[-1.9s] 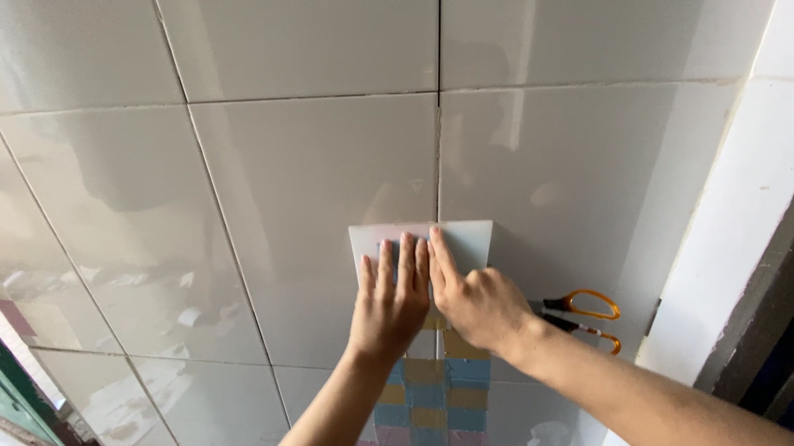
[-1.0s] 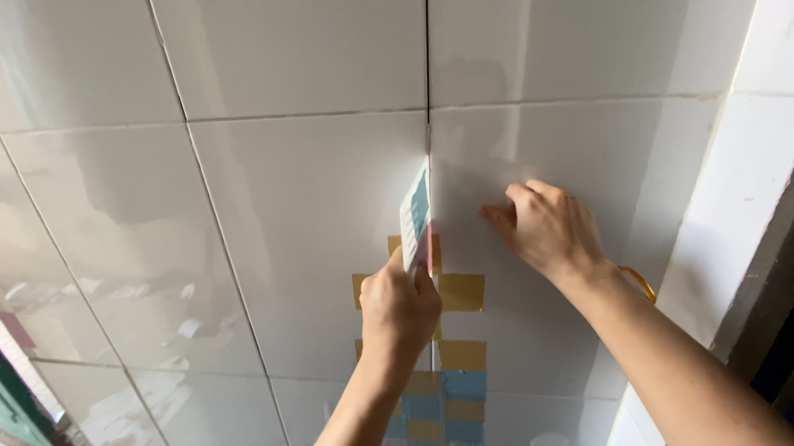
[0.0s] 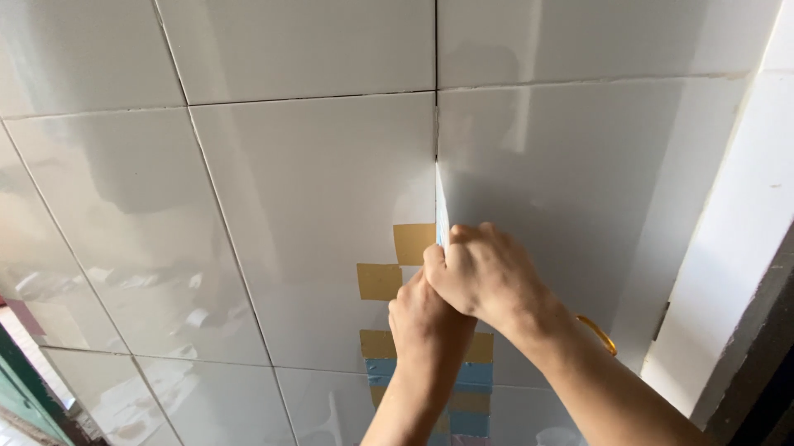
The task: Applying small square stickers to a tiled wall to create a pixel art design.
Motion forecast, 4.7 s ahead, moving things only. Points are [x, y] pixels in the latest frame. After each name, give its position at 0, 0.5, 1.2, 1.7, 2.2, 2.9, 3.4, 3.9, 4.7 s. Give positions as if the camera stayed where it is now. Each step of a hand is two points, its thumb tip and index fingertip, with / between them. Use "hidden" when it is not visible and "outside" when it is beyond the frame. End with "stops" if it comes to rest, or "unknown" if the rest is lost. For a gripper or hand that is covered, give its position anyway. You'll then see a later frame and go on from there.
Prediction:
white plastic slotted scraper: [442, 213] [445, 209] [428, 285] [431, 301] [426, 284] [433, 297] [431, 284] [427, 289] [383, 306]
orange-handled scissors: [593, 332] [595, 315] [593, 354] [582, 372] [588, 352] [590, 354] [582, 356] [587, 346] [684, 344]
left hand: [445, 301]/[452, 301] [442, 287]/[449, 287] [427, 305]/[422, 268] [423, 317]/[426, 282] [415, 285]/[429, 257] [418, 407]/[420, 277] [430, 298]/[436, 258] [421, 301]/[432, 260] [374, 309]/[391, 279]
right hand: [441, 254]/[461, 280] [438, 237]/[459, 253] [485, 300]/[459, 254] [472, 329]/[462, 275] [469, 304]/[450, 257] [470, 308]/[466, 267] [479, 305]/[462, 261] [472, 307]/[450, 262] [547, 232]/[595, 272]

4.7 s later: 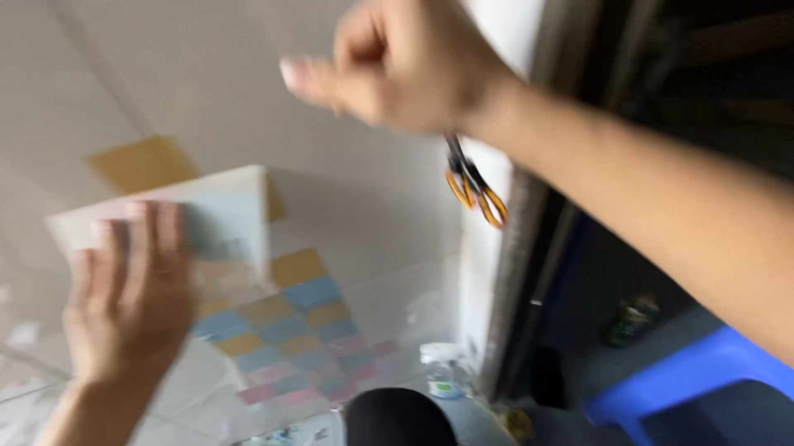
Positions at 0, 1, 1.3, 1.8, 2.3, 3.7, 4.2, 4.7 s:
white plastic slotted scraper: [174, 233] [190, 242] [192, 231] [211, 245] [219, 321] [443, 177] [414, 193] [419, 222]
orange-handled scissors: [466, 176] [497, 212] [499, 208] [503, 202] [481, 223] [412, 119] [394, 134] [391, 188]
pink square sticker: hidden hidden hidden hidden hidden [432, 213] [413, 219] [414, 243]
left hand: [169, 239]/[161, 198] [176, 278]/[176, 213] [180, 264]/[172, 205] [199, 270]/[199, 215] [184, 328]/[230, 304] [417, 212]/[378, 193] [400, 215]/[373, 195] [393, 252]/[380, 249]
right hand: [293, 79]/[370, 120] [378, 134]/[420, 129] [389, 139]/[429, 148] [388, 156]/[419, 164] [380, 147]/[395, 139] unknown

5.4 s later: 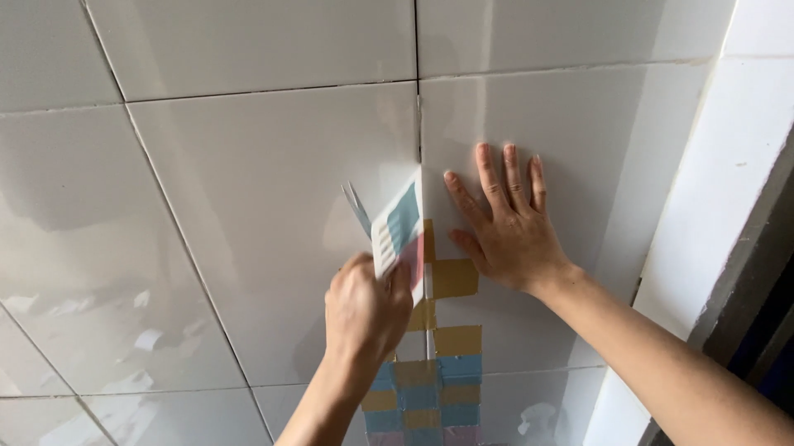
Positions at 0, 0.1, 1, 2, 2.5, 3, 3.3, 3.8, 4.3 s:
white plastic slotted scraper: [399, 233] [400, 225] [417, 241] [422, 261] [423, 268] [425, 277] [420, 290] [400, 373] [313, 432]
orange-handled scissors: [362, 218] [361, 208] [422, 224] [428, 236] [427, 241] [431, 251] [427, 263] [308, 338] outside
pink square sticker: [411, 260] [411, 251] hidden hidden hidden hidden hidden [387, 400] outside
left hand: [398, 264]/[386, 288] [398, 255]/[389, 278] [413, 259]/[414, 236] [411, 273]/[412, 244] [415, 284]/[418, 248] [416, 294]/[417, 261] [410, 296]/[414, 265] [354, 401]/[338, 356] outside
right hand: [450, 229]/[453, 177] [444, 230]/[448, 175] [454, 267]/[434, 239] [460, 295]/[430, 243] [470, 282]/[427, 254] [471, 291]/[436, 254] [465, 296]/[432, 266] [426, 350]/[425, 351] [344, 400]/[330, 368]

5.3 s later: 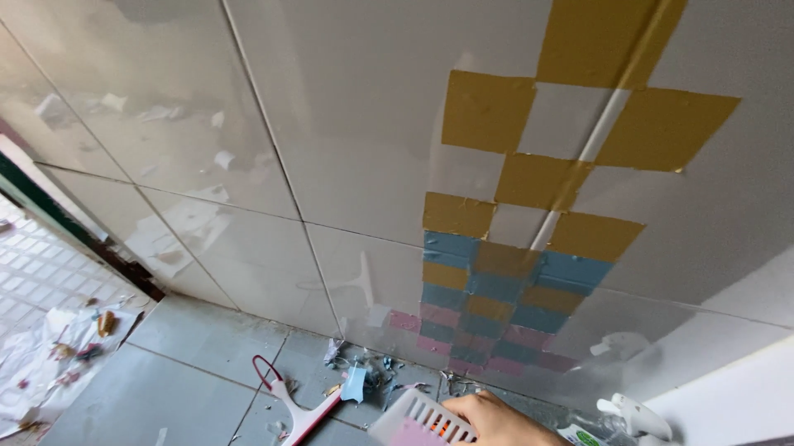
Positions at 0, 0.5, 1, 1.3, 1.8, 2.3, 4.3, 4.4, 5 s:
white plastic slotted scraper: [419, 424] [448, 385] [410, 413] [408, 428] [418, 386] outside outside stops
orange-handled scissors: hidden hidden hidden outside outside outside outside [350, 426] [365, 415]
pink square sticker: [412, 436] [428, 373] [390, 423] [381, 430] [378, 430] [381, 415] [426, 337] stops
right hand: outside/[438, 430] [472, 393]/[460, 337] [425, 403]/[406, 354] [415, 410]/[386, 362] [435, 363]/[430, 323] outside [425, 373]/[418, 337] [424, 373]/[416, 334] [429, 367]/[424, 334]

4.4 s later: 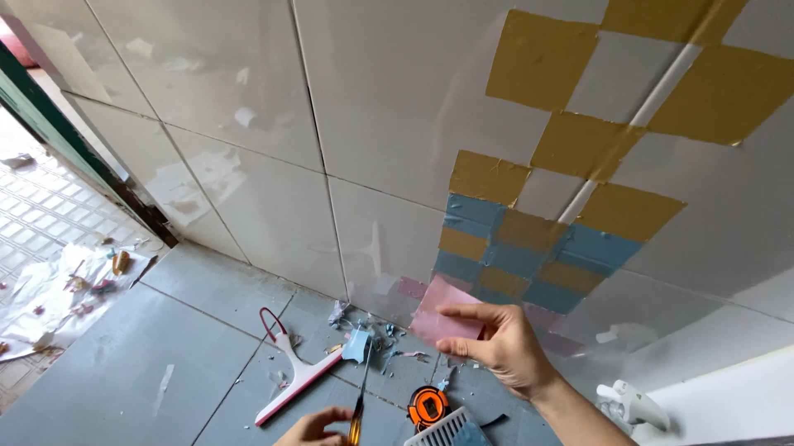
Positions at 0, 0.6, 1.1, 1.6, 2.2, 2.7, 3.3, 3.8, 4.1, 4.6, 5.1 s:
orange-handled scissors: [360, 403] [384, 387] [396, 394] [389, 389] [389, 390] [386, 391] [354, 355] [339, 346] [353, 352] [393, 396] [395, 390]
pink square sticker: [447, 313] [451, 313] [441, 332] [437, 341] [435, 339] [435, 339] [441, 326] [399, 355] [416, 371] [457, 329] [445, 335]
left hand: [345, 434]/[358, 416] [399, 422]/[389, 410] [393, 441]/[390, 398] [396, 420]/[386, 419] [389, 426]/[386, 415] [388, 426]/[389, 421] [374, 371]/[382, 370] [380, 368]/[369, 342] [389, 378]/[379, 347] [393, 441]/[391, 383] [401, 426]/[395, 386]
right hand: [445, 350]/[439, 312] [451, 344]/[448, 312] [441, 361]/[434, 327] [436, 370]/[426, 336] [434, 368]/[425, 335] [435, 367]/[425, 336] [451, 335]/[468, 267] [459, 389]/[452, 300] [408, 383]/[397, 346] [455, 334]/[453, 316] [445, 341]/[441, 323]

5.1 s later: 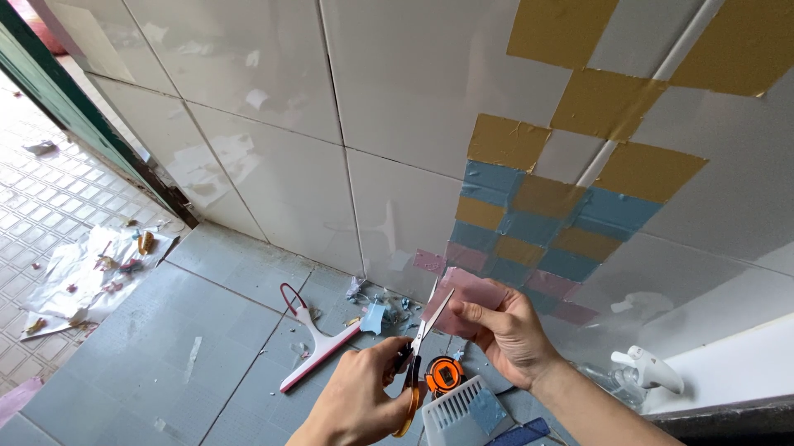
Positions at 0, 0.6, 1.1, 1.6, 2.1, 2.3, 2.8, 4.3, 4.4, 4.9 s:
orange-handled scissors: [414, 354] [409, 355] [404, 353] [403, 354] [374, 333] [364, 317] [363, 319] [348, 323] [338, 320] [419, 360]
pink square sticker: [463, 302] [460, 308] [457, 302] [459, 302] [459, 299] [439, 344] [437, 357] [462, 314] [469, 306] [481, 294]
left hand: [421, 387]/[414, 352] [416, 388]/[410, 370] [408, 385]/[406, 379] [410, 383]/[403, 382] [397, 354]/[396, 332] [384, 325]/[395, 319] [401, 347]/[389, 319] [396, 361]/[383, 326] [391, 357]/[378, 319] [420, 411]/[420, 358]
right hand: [463, 308]/[459, 292] [455, 311]/[455, 295] [454, 310]/[451, 292] [454, 308]/[454, 291] [454, 306]/[452, 290] [433, 354]/[430, 342] [425, 365]/[426, 360] [462, 316]/[452, 297] [468, 309]/[462, 290] [479, 296]/[474, 280]

